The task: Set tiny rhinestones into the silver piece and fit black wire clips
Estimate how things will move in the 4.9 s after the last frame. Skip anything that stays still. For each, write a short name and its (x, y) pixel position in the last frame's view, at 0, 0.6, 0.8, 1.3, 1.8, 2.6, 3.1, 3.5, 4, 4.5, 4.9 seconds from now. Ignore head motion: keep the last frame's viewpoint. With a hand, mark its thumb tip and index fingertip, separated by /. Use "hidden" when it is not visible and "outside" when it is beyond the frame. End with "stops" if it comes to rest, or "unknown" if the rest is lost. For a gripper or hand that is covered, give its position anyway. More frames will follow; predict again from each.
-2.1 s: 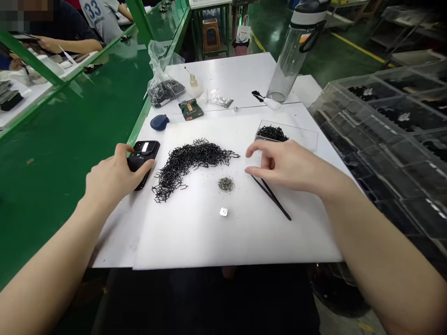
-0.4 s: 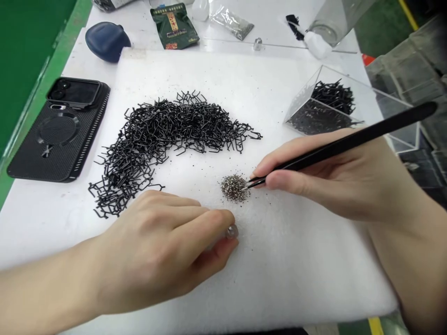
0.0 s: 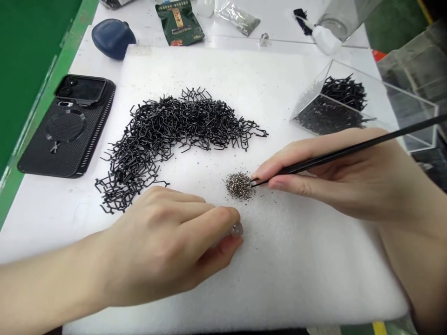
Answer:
black tweezers: (353, 150) (355, 151) (352, 153) (337, 176) (332, 181) (339, 160) (350, 149) (351, 153) (352, 148) (329, 180) (325, 182)
left hand: (228, 230)/(221, 238) (230, 228)/(222, 234) (232, 230)/(228, 227) (232, 229)/(230, 221) (233, 229)/(228, 220) (232, 229)/(230, 221) (235, 230)/(234, 221) (232, 225)/(234, 219) (232, 226)/(235, 219) (233, 229)/(228, 220) (232, 231)/(229, 220)
right hand: (261, 186)/(263, 181) (262, 189)/(262, 182) (263, 194)/(263, 189) (261, 225)/(260, 228) (260, 224)/(256, 225) (263, 201)/(269, 204) (264, 194)/(265, 191) (266, 197)/(265, 195) (268, 196)/(266, 191) (256, 222)/(259, 234) (265, 230)/(258, 232)

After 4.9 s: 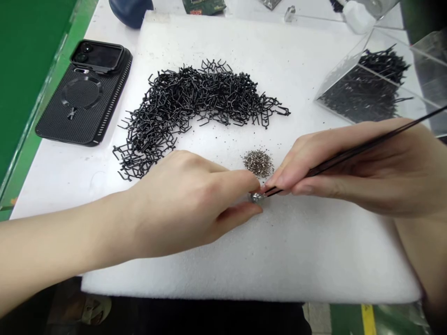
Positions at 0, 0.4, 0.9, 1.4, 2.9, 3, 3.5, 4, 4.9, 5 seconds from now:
black tweezers: (359, 150) (362, 146) (394, 102) (393, 117) (400, 115) (398, 121) (369, 150) (366, 150) (366, 140) (366, 140)
left hand: (248, 204)/(244, 194) (248, 202)/(245, 193) (250, 204)/(250, 196) (264, 209)/(264, 201) (249, 202)/(251, 194) (250, 204)/(251, 195) (248, 204)/(242, 197) stops
right hand: (286, 200)/(284, 197) (284, 192)/(286, 194) (292, 158)/(295, 156) (293, 166)/(289, 161) (295, 167)/(295, 162) (297, 173)/(299, 168) (285, 196)/(283, 197) (289, 199)/(283, 197) (284, 191)/(288, 195) (284, 192)/(288, 196)

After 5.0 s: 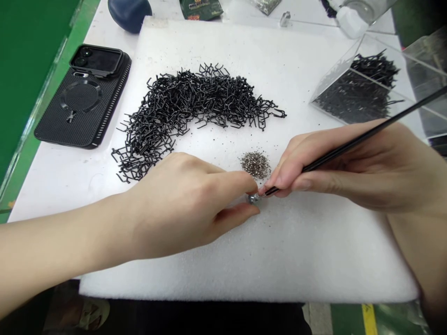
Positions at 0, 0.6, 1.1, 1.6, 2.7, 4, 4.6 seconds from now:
black tweezers: (356, 141) (389, 133) (373, 181) (329, 176) stops
small square silver piece: (253, 197) (254, 199) (252, 199) (250, 199) (252, 191) (246, 129) (253, 125)
black wire clip: hidden hidden hidden hidden (280, 89) (292, 107) (282, 122)
left hand: (244, 203)/(241, 195) (247, 204)/(243, 196) (248, 206)/(245, 196) (243, 205)/(246, 197) (243, 200)/(254, 196) (261, 148)/(279, 100) (268, 147)/(267, 110)
right hand: (280, 192)/(283, 196) (318, 166)/(308, 167) (357, 155)/(320, 160) (268, 124)/(254, 128) (287, 96)/(282, 96) unknown

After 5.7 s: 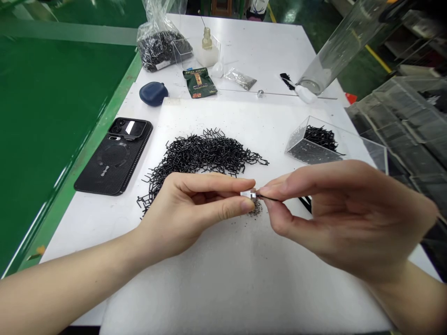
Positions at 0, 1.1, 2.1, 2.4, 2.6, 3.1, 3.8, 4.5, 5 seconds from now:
small square silver piece: (249, 195) (250, 203) (249, 207) (259, 247) (252, 244) (262, 256) stops
black wire clip: (265, 196) (268, 204) (293, 170) (291, 173) (289, 176) (285, 180) (289, 186) (276, 184) (265, 193)
left hand: (258, 214)/(259, 187) (261, 228)/(265, 196) (261, 224)/(252, 210) (258, 251)/(251, 261) (253, 247)/(243, 256) (258, 257)/(282, 191) (227, 217)/(298, 206) (247, 214)/(273, 188) (255, 213)/(258, 206)
right hand: (267, 201)/(281, 197) (266, 207)/(279, 208) (294, 172)/(327, 159) (283, 178)/(321, 159) (281, 179)/(318, 161) (275, 186)/(317, 167) (275, 193)/(317, 186) (270, 187)/(288, 165) (256, 217)/(270, 187)

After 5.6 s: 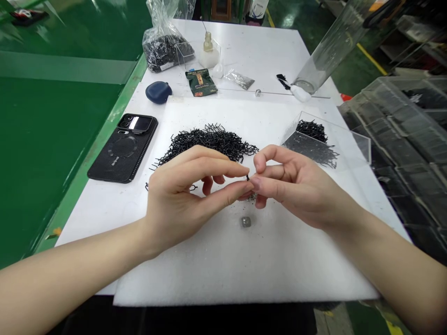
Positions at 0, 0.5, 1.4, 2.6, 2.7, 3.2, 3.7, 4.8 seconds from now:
black wire clip: (248, 178) (248, 179) (248, 180) (249, 176) (249, 177) (250, 179) (318, 113) hidden
left hand: (252, 188)/(247, 180) (254, 188)/(248, 183) (253, 194)/(244, 182) (247, 187)/(243, 151) (247, 187)/(243, 153) (247, 189)/(245, 167) (251, 200)/(254, 201) unknown
right hand: (246, 196)/(261, 176) (244, 203)/(261, 181) (244, 200)/(262, 180) (252, 185)/(270, 181) (253, 184)/(267, 180) (250, 183)/(250, 184) (322, 121)/(316, 121) (294, 192)/(299, 176)

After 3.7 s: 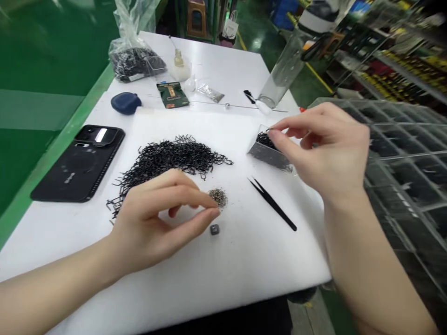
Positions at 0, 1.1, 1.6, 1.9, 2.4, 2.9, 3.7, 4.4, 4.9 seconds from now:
black tweezers: (275, 205) (270, 203) (285, 188) (295, 144) (250, 151) (248, 162) (248, 167) (239, 179) (240, 181)
right hand: (272, 136)/(268, 136) (259, 197)/(264, 182) (255, 168)/(241, 166) (251, 156)/(244, 157) (227, 172)/(225, 172) (231, 190)/(230, 189) (232, 193)/(229, 192) (229, 214)/(227, 215) (230, 216)/(226, 215)

